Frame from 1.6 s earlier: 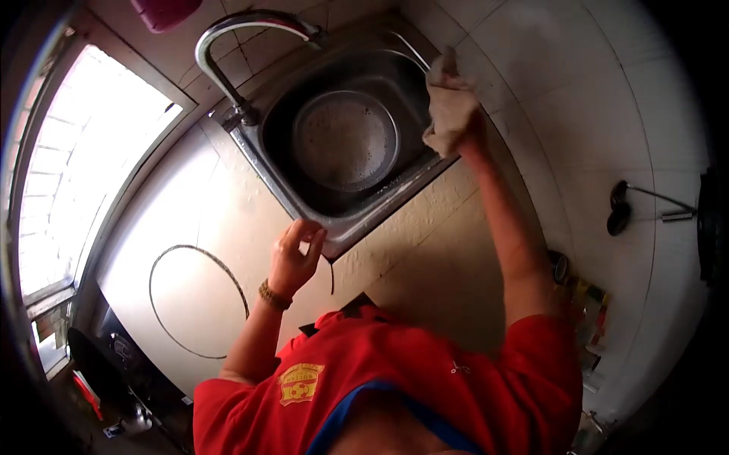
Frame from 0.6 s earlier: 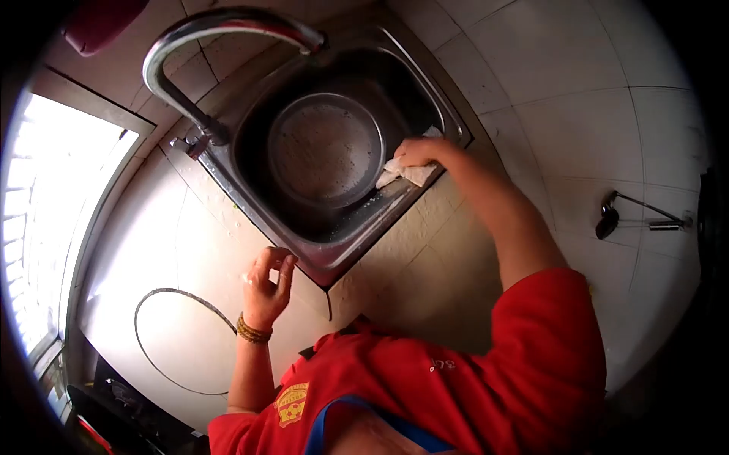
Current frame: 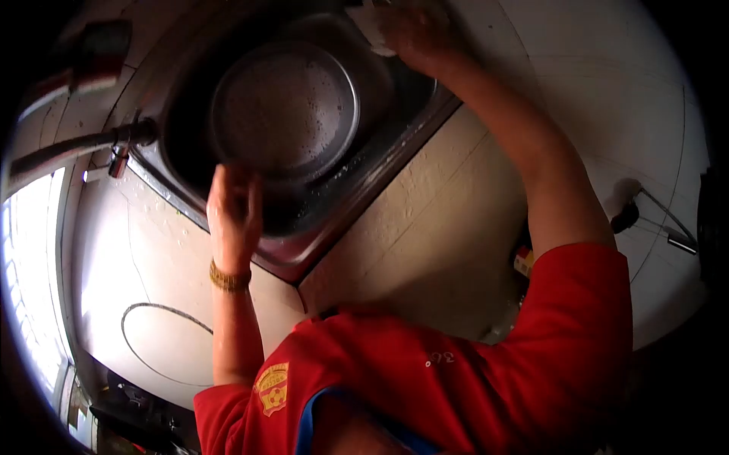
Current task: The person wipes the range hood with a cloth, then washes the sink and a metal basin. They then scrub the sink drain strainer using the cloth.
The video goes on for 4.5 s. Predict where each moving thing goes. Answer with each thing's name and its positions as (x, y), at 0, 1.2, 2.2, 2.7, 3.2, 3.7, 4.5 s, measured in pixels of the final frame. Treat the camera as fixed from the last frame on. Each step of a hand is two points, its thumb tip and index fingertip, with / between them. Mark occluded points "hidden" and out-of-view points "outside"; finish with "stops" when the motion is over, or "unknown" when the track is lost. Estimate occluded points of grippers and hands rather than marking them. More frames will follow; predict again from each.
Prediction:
off-white cleaning cloth: (376, 27) (375, 170) (328, 215) (161, 147) (149, 155) (233, 62) (411, 73)
round metal basin: (285, 114) (289, 109) (299, 96) (304, 92) stops
left hand: (251, 180)/(243, 173) (227, 138)/(226, 133) (227, 110)/(219, 98) (143, 278)/(135, 265) (172, 279)/(170, 266) (173, 238)/(169, 220) (156, 282)/(150, 263)
right hand: (385, 48)/(379, 30) (366, 196)/(358, 190) (308, 252)/(294, 236) (164, 185)/(152, 149) (164, 163)/(149, 155) (214, 26)/(213, 14) (420, 36)/(416, 27)

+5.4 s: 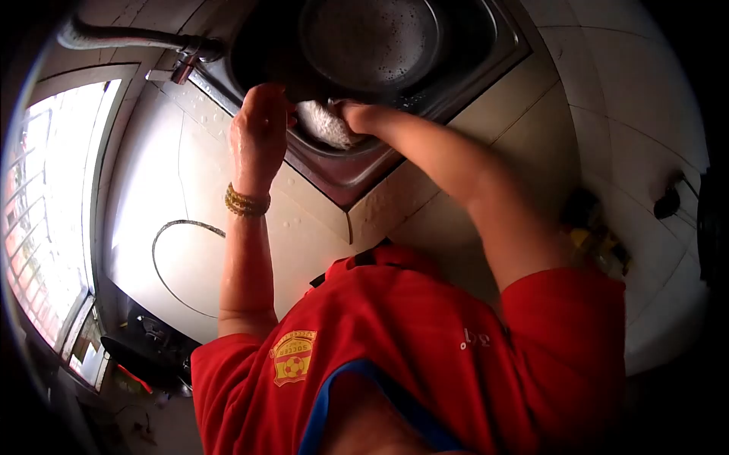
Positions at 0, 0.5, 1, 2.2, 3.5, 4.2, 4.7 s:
off-white cleaning cloth: (326, 123) hidden hidden hidden (385, 123) (409, 77) (363, 50)
round metal basin: (369, 36) (369, 36) (369, 36) (346, 12) (321, 48) (353, 45) (353, 51)
left hand: (276, 99)/(282, 88) (205, 142)/(212, 131) (266, 112)/(270, 103) (270, 66)/(275, 49) (275, 118)/(273, 102) (318, 97)/(317, 90) (341, 42)/(327, 22)
right hand: (333, 106)/(330, 110) (271, 110)/(279, 115) (298, 114)/(299, 113) (392, 44)/(394, 41) (389, 127)/(388, 115) (446, 49)/(395, 44) (392, 47)/(400, 44)

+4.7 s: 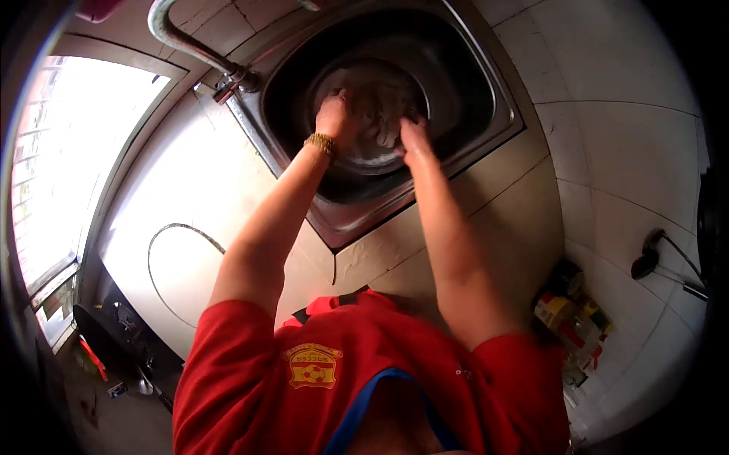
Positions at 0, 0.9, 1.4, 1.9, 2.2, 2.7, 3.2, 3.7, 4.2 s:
off-white cleaning cloth: (376, 114) (379, 114) (379, 116) (365, 104) (368, 122) (372, 114) (379, 107) (369, 123) (399, 92)
left hand: (359, 103)/(351, 83) (373, 123)/(371, 115) (359, 93)/(355, 88) (351, 111)/(350, 97) (351, 131)/(350, 123) (365, 91)/(368, 79) (368, 86)/(375, 83) (358, 130)/(359, 121) (373, 108)/(370, 77)
right hand: (401, 114)/(409, 112) (390, 118)/(383, 123) (404, 98)/(403, 102) (377, 117)/(382, 117) (386, 131)/(391, 125) (394, 93)/(396, 98) (402, 86)/(396, 82) (376, 103)/(375, 101) (442, 86)/(435, 85)

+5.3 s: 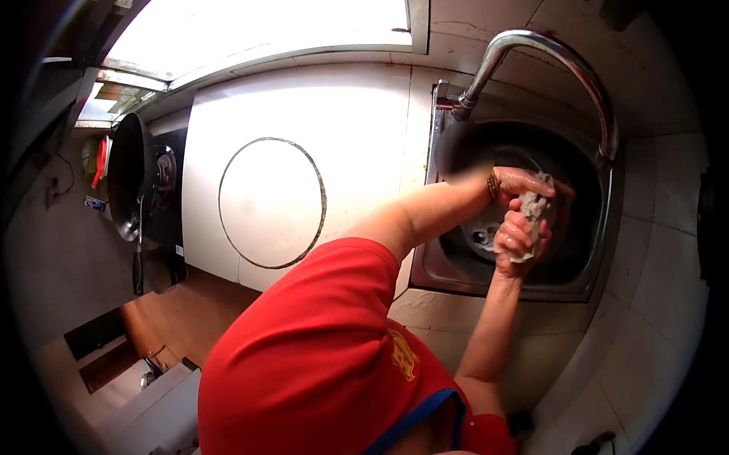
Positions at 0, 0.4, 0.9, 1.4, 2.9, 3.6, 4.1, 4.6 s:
off-white cleaning cloth: (532, 210) (519, 232) (497, 241) (501, 223) (441, 247) (486, 233) (512, 254) (513, 323)
left hand: (551, 194)/(559, 200) (542, 213)/(554, 211) (536, 218)/(534, 215) (513, 230)/(503, 220) (441, 238)/(454, 219) (493, 218)/(499, 213) (526, 239)/(535, 227) (476, 200)/(472, 200)
right hand: (547, 222)/(521, 202) (525, 212)/(521, 217) (508, 210)/(507, 207) (483, 245)/(503, 232) (435, 285)/(434, 272) (482, 270)/(495, 251) (517, 265)/(519, 247) (528, 328)/(518, 314)

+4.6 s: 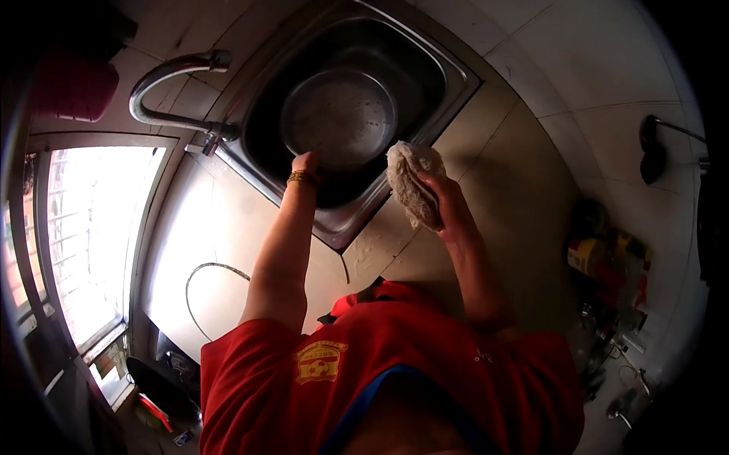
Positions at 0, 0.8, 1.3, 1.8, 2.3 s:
off-white cleaning cloth: (415, 182) (453, 194) (424, 197) (411, 200) (359, 145)
round metal basin: (338, 118) (375, 77) (342, 71) (311, 70) (316, 129)
left hand: (319, 150)/(319, 152) (354, 132)/(357, 131) (287, 105)/(273, 77) (268, 114)/(261, 76) (286, 157)/(291, 154)
right hand: (428, 168)/(412, 171) (471, 189)/(449, 181) (440, 190)/(419, 186) (425, 190)/(408, 186) (373, 140)/(371, 129)

